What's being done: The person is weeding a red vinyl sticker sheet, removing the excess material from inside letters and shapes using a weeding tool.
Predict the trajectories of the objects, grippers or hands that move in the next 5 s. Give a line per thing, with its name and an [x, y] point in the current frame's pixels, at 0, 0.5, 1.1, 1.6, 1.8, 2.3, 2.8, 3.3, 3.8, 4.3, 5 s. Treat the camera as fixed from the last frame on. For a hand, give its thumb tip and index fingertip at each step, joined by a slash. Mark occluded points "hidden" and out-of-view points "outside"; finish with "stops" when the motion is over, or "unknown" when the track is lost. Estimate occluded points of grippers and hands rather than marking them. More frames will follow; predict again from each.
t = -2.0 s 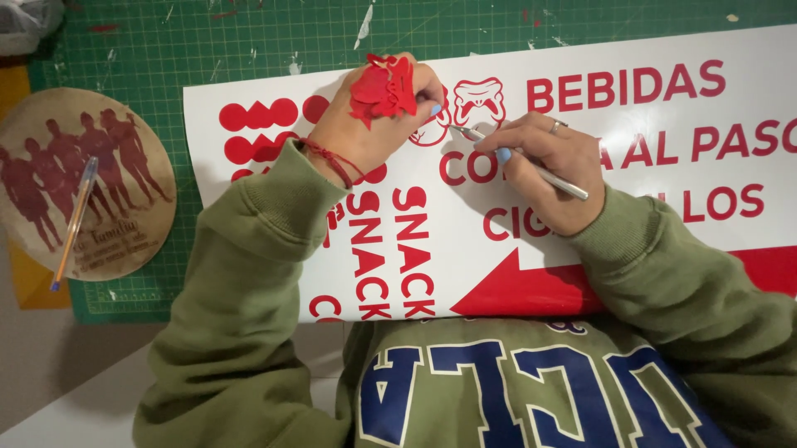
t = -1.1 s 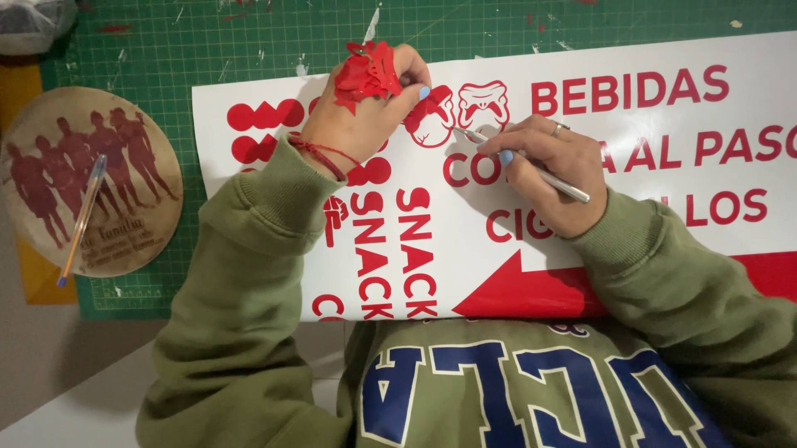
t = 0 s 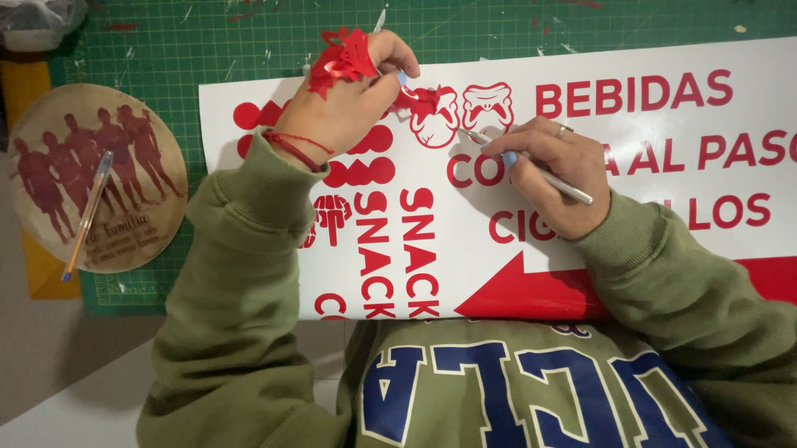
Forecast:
silver craft knife: [527, 165] [527, 166] [529, 165] [526, 159] [521, 154] [513, 153] [509, 150] stops
clump of red vinyl scraps: [342, 61] [340, 60] [347, 60] [363, 69] [365, 66] [381, 81] [386, 86] [367, 76] [367, 74] [374, 77] [376, 79]
small red vinyl piece: [417, 102] [417, 99] [423, 100] [430, 102] [433, 101] [437, 97] [445, 95] [432, 99] [429, 98] stops
left hand: [383, 78]/[410, 75] [381, 73]/[407, 77] [389, 68]/[416, 80] [399, 81]/[439, 79] [404, 81]/[440, 90] [453, 105]/[435, 103] [431, 97]/[425, 106] [415, 88]/[412, 95] [412, 83]/[410, 90] [413, 76]/[413, 82] [411, 72]/[411, 78]
right hand: [520, 160]/[492, 148] [520, 160]/[493, 147] [523, 159]/[495, 149] [523, 155]/[495, 141] [512, 150]/[490, 135] [500, 154]/[480, 129] stops

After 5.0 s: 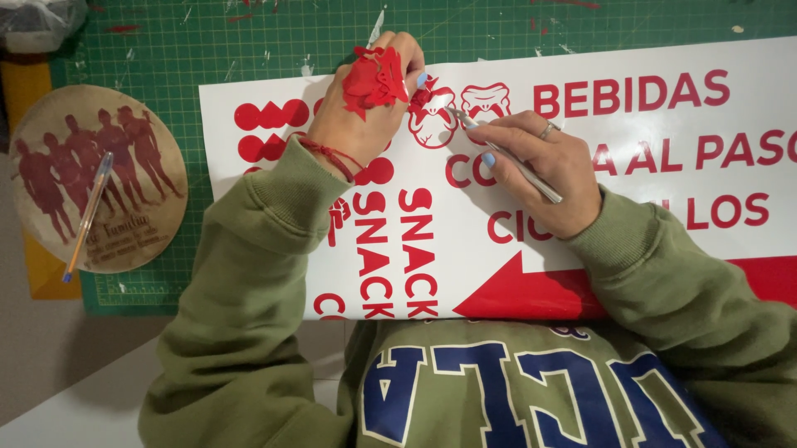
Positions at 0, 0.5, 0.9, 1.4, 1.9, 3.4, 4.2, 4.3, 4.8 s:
silver craft knife: [503, 153] [502, 152] [496, 151] [495, 151] [495, 152] [610, 86] [471, 206] [472, 194] [672, 195]
clump of red vinyl scraps: [375, 80] [373, 76] [374, 76] [351, 65] [337, 58] [373, 151] [421, 171] [418, 172] [415, 311]
small red vinyl piece: [425, 96] [422, 95] [422, 94] [416, 91] [401, 85] [527, 109] hidden hidden hidden
left hand: [409, 72]/[409, 78] [402, 72]/[407, 79] [405, 73]/[408, 76] [401, 67]/[401, 75] [392, 56]/[391, 62] [487, 110]/[491, 120] [476, 171]/[505, 95] [468, 178]/[502, 109] [475, 307]/[478, 236]
right hand: [494, 156]/[476, 131] [492, 161]/[477, 125] [489, 157]/[472, 124] [489, 156]/[470, 123] [490, 156]/[471, 124] [547, 123]/[537, 110] [462, 215]/[465, 225] [466, 201]/[459, 211] [617, 236]/[642, 177]

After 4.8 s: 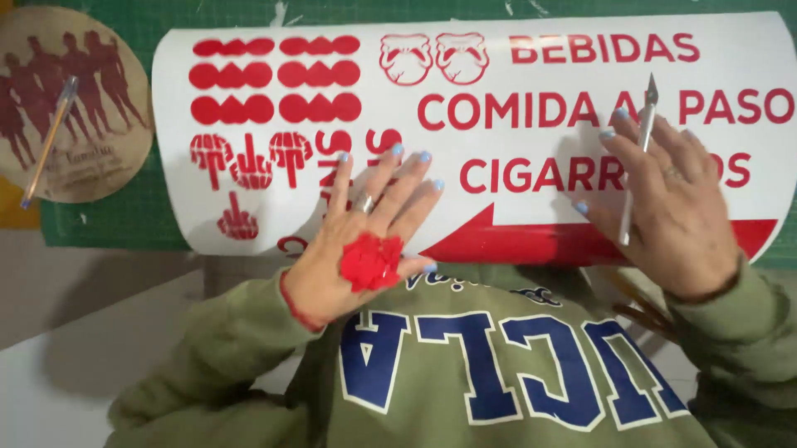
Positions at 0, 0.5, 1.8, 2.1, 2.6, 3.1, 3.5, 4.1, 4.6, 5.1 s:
silver craft knife: [639, 156] [622, 148] [427, 220] [424, 219] [426, 216] [426, 219] [426, 218] [467, 170] [471, 169] [410, 249]
white sheet with red vinyl lettering: [489, 143] [485, 144] [469, 151] stops
clump of red vinyl scraps: [371, 261] [376, 248] [303, 250] [338, 203] [336, 183] [331, 182] [342, 193] [324, 183] [359, 212] [376, 254]
left hand: [435, 263]/[440, 185] [441, 253]/[432, 172] [343, 240]/[356, 175] [350, 170]/[381, 139] [353, 158]/[381, 144] [366, 138]/[379, 140] [356, 147]/[373, 152] [388, 144]/[383, 136] [392, 184]/[405, 147] [416, 236]/[427, 164]
right hand: [583, 199]/[610, 135] [570, 195]/[603, 137] [412, 223]/[422, 212] [412, 217]/[421, 212] [416, 208]/[419, 206] [423, 210]/[423, 213] [419, 210]/[419, 209] [438, 199]/[443, 171] [441, 165]/[451, 183] [403, 260]/[389, 251]

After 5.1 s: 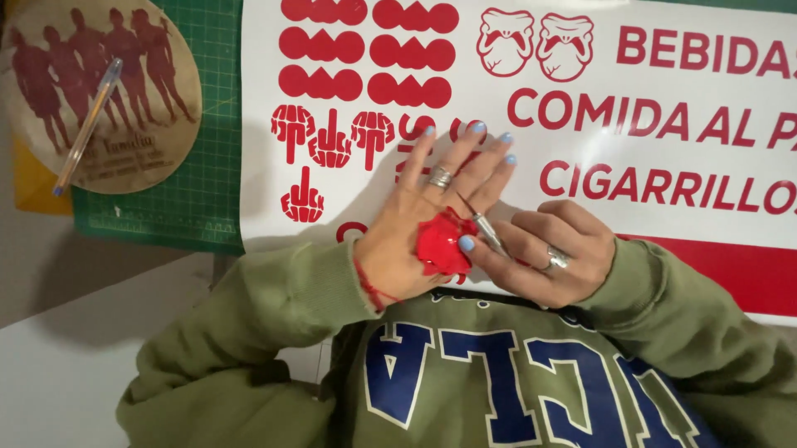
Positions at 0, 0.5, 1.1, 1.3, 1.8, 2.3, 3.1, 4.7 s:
silver craft knife: [496, 243] [495, 205] [480, 198] [480, 198] [478, 195] [480, 196] [477, 193] [496, 236]
clump of red vinyl scraps: [445, 245] [375, 244] [353, 211] [356, 191] [361, 179] [363, 177] [359, 176] [457, 254]
left hand: [488, 230]/[512, 157] [428, 212]/[425, 165] [393, 181]/[413, 145] [389, 164]/[414, 135] [384, 151]/[418, 133] [388, 151]/[417, 133] [386, 147]/[418, 133] [507, 263]/[536, 193]
right hand: [484, 254]/[474, 243] [488, 218]/[479, 200] [483, 215]/[472, 196] [485, 214]/[474, 197] [480, 207]/[472, 187] [475, 209]/[471, 187] [474, 206]/[469, 185] [487, 250]/[489, 256]

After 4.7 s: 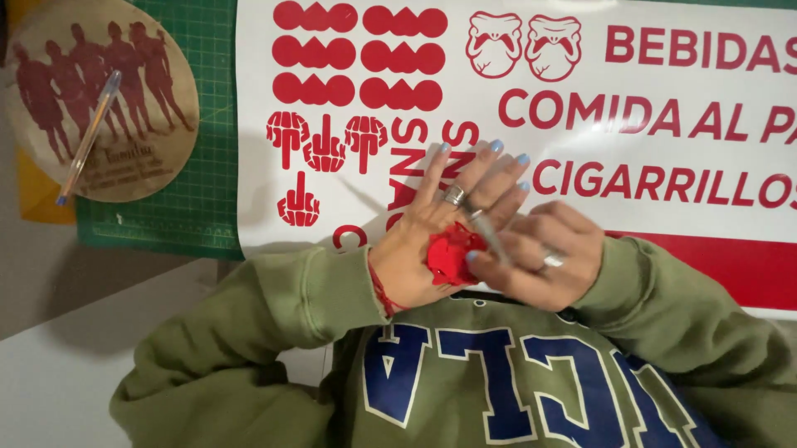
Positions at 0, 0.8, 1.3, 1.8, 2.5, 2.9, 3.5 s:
silver craft knife: [491, 236] [539, 184] [561, 202] [563, 222] [554, 233] [557, 228] [566, 226]
clump of red vinyl scraps: [453, 255] [341, 264] [345, 265] [355, 273] [361, 285] [393, 287] [398, 293]
left hand: [504, 263]/[531, 193] [409, 253]/[391, 175] [418, 254]/[400, 177] [424, 256]/[417, 186] [421, 261]/[419, 195] [450, 259]/[457, 208] [455, 258]/[459, 209]
right hand: [482, 251]/[484, 257] [510, 203]/[519, 206] [561, 211]/[530, 201] [592, 203]/[547, 214] [552, 222]/[535, 228] [554, 211]/[539, 220] [566, 207]/[553, 220]

